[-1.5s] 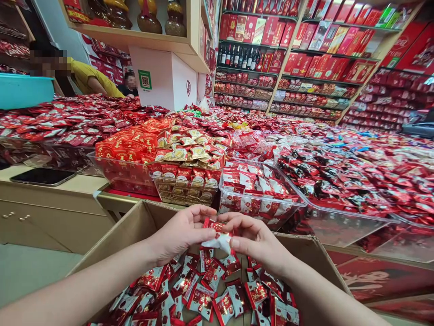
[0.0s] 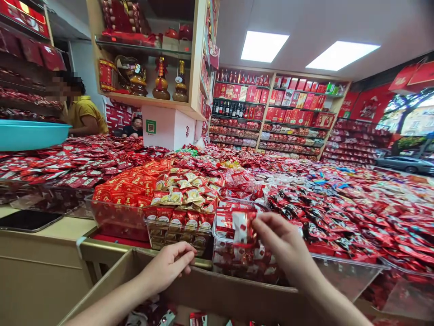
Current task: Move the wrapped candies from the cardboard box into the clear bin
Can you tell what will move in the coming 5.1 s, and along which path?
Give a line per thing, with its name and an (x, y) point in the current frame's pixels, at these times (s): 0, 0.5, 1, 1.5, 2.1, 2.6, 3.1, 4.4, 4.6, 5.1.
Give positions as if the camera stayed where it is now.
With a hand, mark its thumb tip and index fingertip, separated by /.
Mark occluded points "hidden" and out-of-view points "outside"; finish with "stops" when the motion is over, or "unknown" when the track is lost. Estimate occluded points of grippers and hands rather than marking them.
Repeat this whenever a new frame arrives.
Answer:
red and white wrapped candy: (244, 227) (226, 216) (225, 223) (225, 223) (225, 223) (225, 223) (225, 223) hidden hidden hidden
red and white wrapped candy: hidden hidden hidden hidden outside (224, 291) (225, 279) (244, 222) stops
left hand: (197, 252)/(198, 260) (198, 255)/(198, 257) (197, 256)/(200, 259) (197, 260)/(199, 261) (196, 263)/(199, 263) (226, 305)/(231, 276) (213, 277)/(225, 283) (197, 259)/(199, 257) stops
right hand: (253, 223)/(251, 228) (230, 212)/(232, 211) (236, 214)/(236, 218) outside outside (228, 280)/(229, 280) (232, 281)/(226, 280) (246, 216)/(242, 213) stops

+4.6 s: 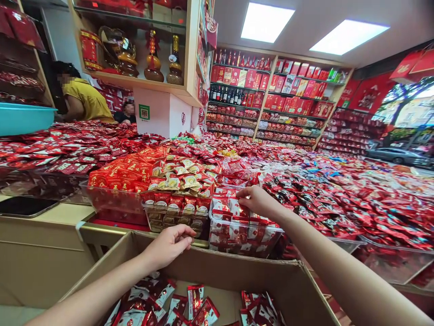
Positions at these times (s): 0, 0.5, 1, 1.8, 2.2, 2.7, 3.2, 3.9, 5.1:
red and white wrapped candy: hidden hidden hidden hidden hidden (218, 282) (216, 271) (220, 290) (270, 208)
red and white wrapped candy: hidden hidden hidden hidden hidden (196, 276) (195, 274) (196, 303) (202, 284)
left hand: (194, 239)/(196, 238) (194, 239)/(197, 239) (194, 240)/(197, 240) (193, 292)/(201, 292) (192, 298)/(202, 288) (207, 282)/(211, 251) (205, 268)/(201, 263) (211, 269)/(203, 277) (210, 253)/(206, 269)
right hand: (241, 201)/(236, 200) (240, 200)/(237, 199) (239, 198)/(238, 201) outside outside (214, 289)/(211, 269) (220, 266)/(216, 259) (222, 266)/(220, 256) (270, 204)/(266, 202)

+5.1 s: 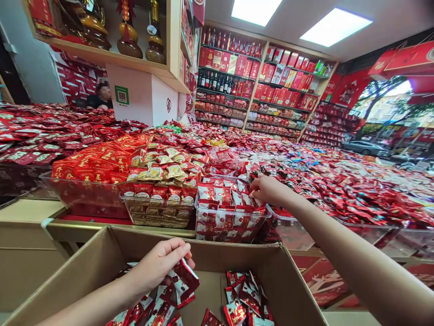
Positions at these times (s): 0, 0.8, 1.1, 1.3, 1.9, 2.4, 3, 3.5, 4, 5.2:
red and white wrapped candy: (184, 275) (186, 273) (189, 261) (190, 262) (202, 262) (227, 165) (208, 180) (208, 180) hidden hidden
left hand: (194, 243)/(190, 260) (192, 242)/(190, 258) (186, 234)/(191, 247) (186, 235)/(195, 248) (194, 247)/(196, 250) (174, 229)/(175, 233) (173, 232)/(176, 235) (173, 233)/(177, 235) (175, 235)/(180, 234) (193, 289)/(202, 272)
right hand: (255, 193)/(251, 191) (250, 193)/(251, 197) (248, 196)/(249, 197) (217, 238)/(219, 241) (205, 273)/(200, 260) (226, 168)/(231, 157) (213, 184)/(212, 177) (211, 184)/(210, 177) (205, 189)/(204, 190) (199, 254)/(199, 261)

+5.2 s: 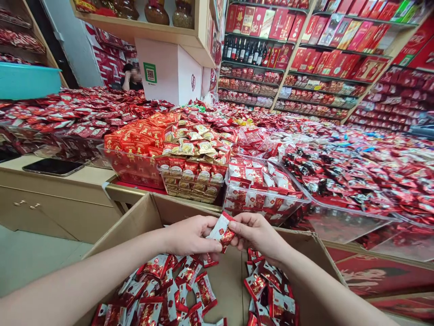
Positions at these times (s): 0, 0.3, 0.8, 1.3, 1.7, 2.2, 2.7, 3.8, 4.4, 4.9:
red and white wrapped candy: (222, 232) (221, 228) (222, 222) (237, 206) (254, 152) (246, 159) (244, 160) hidden hidden hidden
red and white wrapped candy: hidden hidden hidden hidden hidden hidden hidden (212, 252) (227, 231) (226, 232)
left hand: (226, 251)/(232, 239) (223, 245)/(232, 228) (226, 239)/(236, 224) (212, 205)/(217, 210) (208, 200)/(206, 203) (207, 199)/(206, 203) (206, 200)/(205, 203) (208, 205)/(209, 205) (230, 233)/(236, 235) (229, 239)/(234, 239)
right hand: (231, 223)/(229, 230) (228, 232)/(228, 232) (233, 220)/(232, 220) (249, 201)/(248, 198) (259, 150)/(259, 145) (256, 160)/(248, 160) (247, 161)/(246, 162) (217, 254)/(214, 253) (241, 221)/(232, 226) (237, 224)/(231, 231)

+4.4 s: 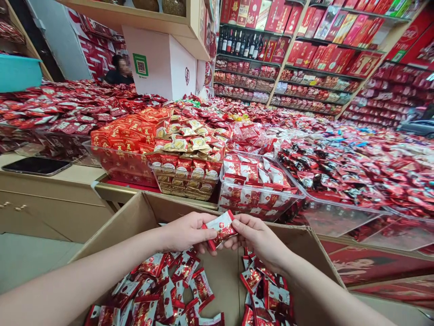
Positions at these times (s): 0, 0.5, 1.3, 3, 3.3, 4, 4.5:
red and white wrapped candy: (220, 229) (220, 230) (249, 173) (233, 146) (237, 148) (237, 138) (231, 146)
left hand: (223, 232)/(230, 233) (222, 238)/(228, 238) (200, 199)/(201, 198) stops
right hand: (235, 219)/(226, 225) (231, 222)/(226, 229) (263, 164)/(252, 162) (225, 144)/(232, 146) (232, 149)/(238, 149) (234, 131)/(241, 138) (229, 142)/(235, 143)

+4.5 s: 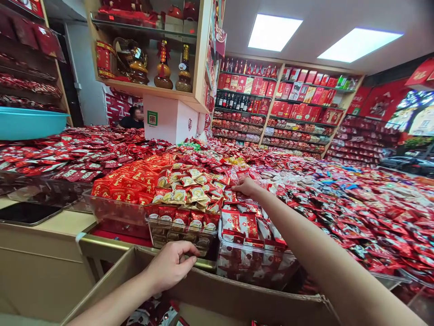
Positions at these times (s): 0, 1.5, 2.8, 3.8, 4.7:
red and white wrapped candy: hidden hidden hidden outside (216, 320)
left hand: (197, 258)/(199, 260) (197, 258)/(199, 260) (197, 259)/(199, 259) outside (228, 325)/(218, 259)
right hand: (230, 189)/(236, 190) (239, 200)/(241, 200) (248, 200)/(250, 202) outside (227, 315)/(222, 303)

